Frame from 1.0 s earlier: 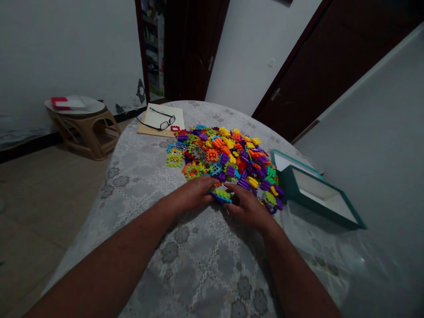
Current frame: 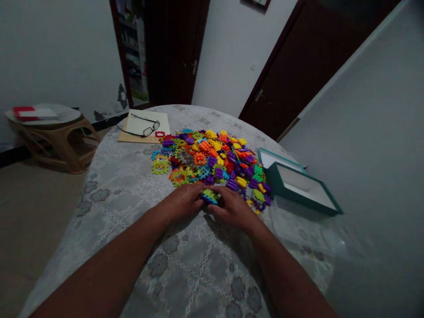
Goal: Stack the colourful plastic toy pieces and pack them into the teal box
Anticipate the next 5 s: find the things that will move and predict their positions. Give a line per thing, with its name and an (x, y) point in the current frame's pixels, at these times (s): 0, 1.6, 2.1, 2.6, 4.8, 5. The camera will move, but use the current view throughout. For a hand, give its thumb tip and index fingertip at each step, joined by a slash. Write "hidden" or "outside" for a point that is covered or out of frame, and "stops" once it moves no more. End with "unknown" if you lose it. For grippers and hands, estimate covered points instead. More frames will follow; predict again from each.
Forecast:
stack of multicoloured toy pieces: (210, 196) hidden (286, 175) (283, 175) (283, 178) (283, 178)
left hand: (201, 202)/(210, 194) (203, 201)/(201, 193) (204, 200)/(202, 193) (203, 201)/(202, 194) (202, 200)/(203, 194) (197, 184)/(198, 180)

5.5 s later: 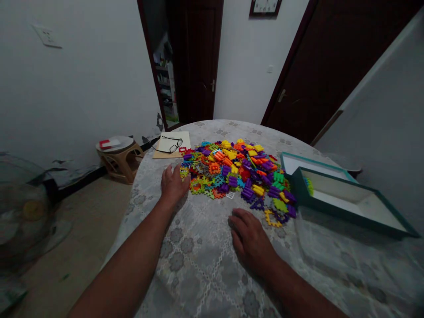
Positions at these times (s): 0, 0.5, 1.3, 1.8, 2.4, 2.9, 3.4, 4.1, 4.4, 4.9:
bunch of purple toy pieces: hidden hidden hidden hidden hidden (255, 203) (252, 207) (247, 216) (245, 219) (254, 205)
left hand: (187, 175)/(180, 166) (208, 183)/(201, 174) (236, 204)/(241, 191) (230, 196)/(236, 191) (237, 205)/(239, 197) (235, 198)/(236, 195) (249, 212)/(250, 208) (244, 195)/(252, 191) (247, 194)/(251, 192) (245, 203)/(243, 208)
right hand: (237, 231)/(228, 218) (234, 229)/(228, 215) (243, 219)/(241, 201) (257, 206)/(252, 194) (247, 213)/(244, 209) (259, 202)/(252, 195) (248, 209)/(243, 202) (244, 220)/(242, 216) (246, 213)/(242, 214) (256, 205)/(251, 199)

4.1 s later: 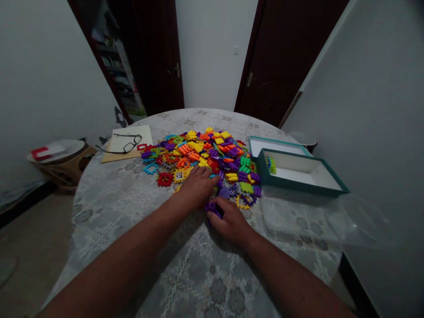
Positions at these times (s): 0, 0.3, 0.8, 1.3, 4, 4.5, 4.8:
bunch of purple toy pieces: (214, 208) (211, 213) (218, 196) (226, 197) (251, 152) stops
left hand: (212, 187)/(219, 181) (216, 185)/(220, 182) (208, 197)/(208, 202) (201, 190)/(199, 184) (178, 177)/(182, 176) (171, 177)/(175, 176) (168, 223)/(164, 213)
right hand: (210, 214)/(208, 210) (209, 207)/(207, 208) (220, 197)/(217, 190) (220, 193)/(220, 192) unknown

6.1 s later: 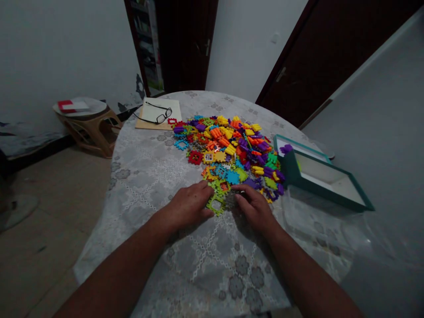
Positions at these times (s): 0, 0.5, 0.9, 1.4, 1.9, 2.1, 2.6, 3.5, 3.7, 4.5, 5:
left hand: (208, 212)/(212, 201) (209, 210)/(213, 202) (212, 204)/(215, 201) (208, 203)/(211, 200) (208, 203)/(211, 199) (208, 203)/(212, 197) (210, 203)/(214, 198) (208, 204)/(211, 197) stops
right hand: (236, 196)/(230, 190) (226, 204)/(221, 197) (224, 203)/(221, 193) (231, 196)/(226, 195) (228, 200)/(223, 196) (228, 200)/(222, 196) (238, 194)/(236, 185) (227, 202)/(217, 195) (229, 204)/(217, 196) (235, 196)/(234, 199) (236, 194)/(232, 198)

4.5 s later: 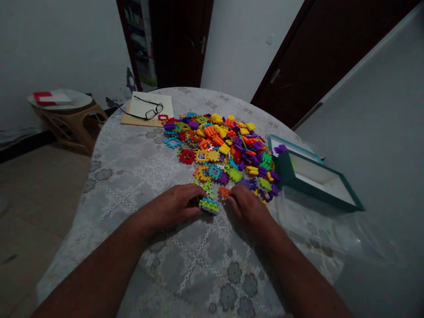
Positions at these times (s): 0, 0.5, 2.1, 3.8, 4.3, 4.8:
stack of green, grey and blue toy pieces: (209, 206) (209, 205) (208, 200) (300, 171) stops
orange square toy piece: (225, 192) (218, 195) (210, 195) (306, 173) (308, 173) (312, 173)
left hand: (202, 211)/(206, 204) (201, 210)/(207, 202) (201, 207)/(210, 198) (201, 199)/(203, 191) (201, 192)/(200, 188) (193, 181)/(193, 178)
right hand: (229, 198)/(228, 201) (229, 196)/(226, 201) (208, 209)/(205, 195) (296, 160)/(297, 167) unknown

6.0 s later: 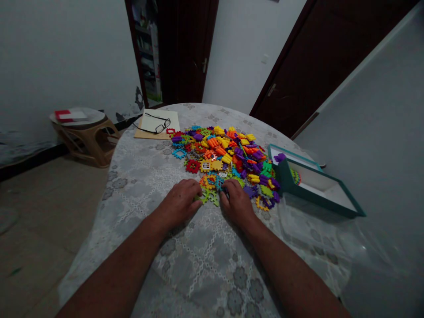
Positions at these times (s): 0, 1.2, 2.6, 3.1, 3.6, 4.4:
stack of green, blue and purple toy pieces: (210, 196) (208, 201) (210, 206) stops
lime green square toy piece: (238, 181) (238, 181) (238, 181) (237, 182) (219, 195) (212, 201)
left hand: (199, 200)/(201, 198) (204, 203)/(211, 197) (207, 209)/(214, 199) (210, 211)/(213, 208) (207, 211)/(212, 205) (205, 210)/(212, 200)
right hand: (223, 192)/(220, 188) (216, 205)/(208, 200) (218, 206)/(215, 209) (237, 188)/(236, 183) (227, 197)/(223, 196) (219, 203)/(213, 203)

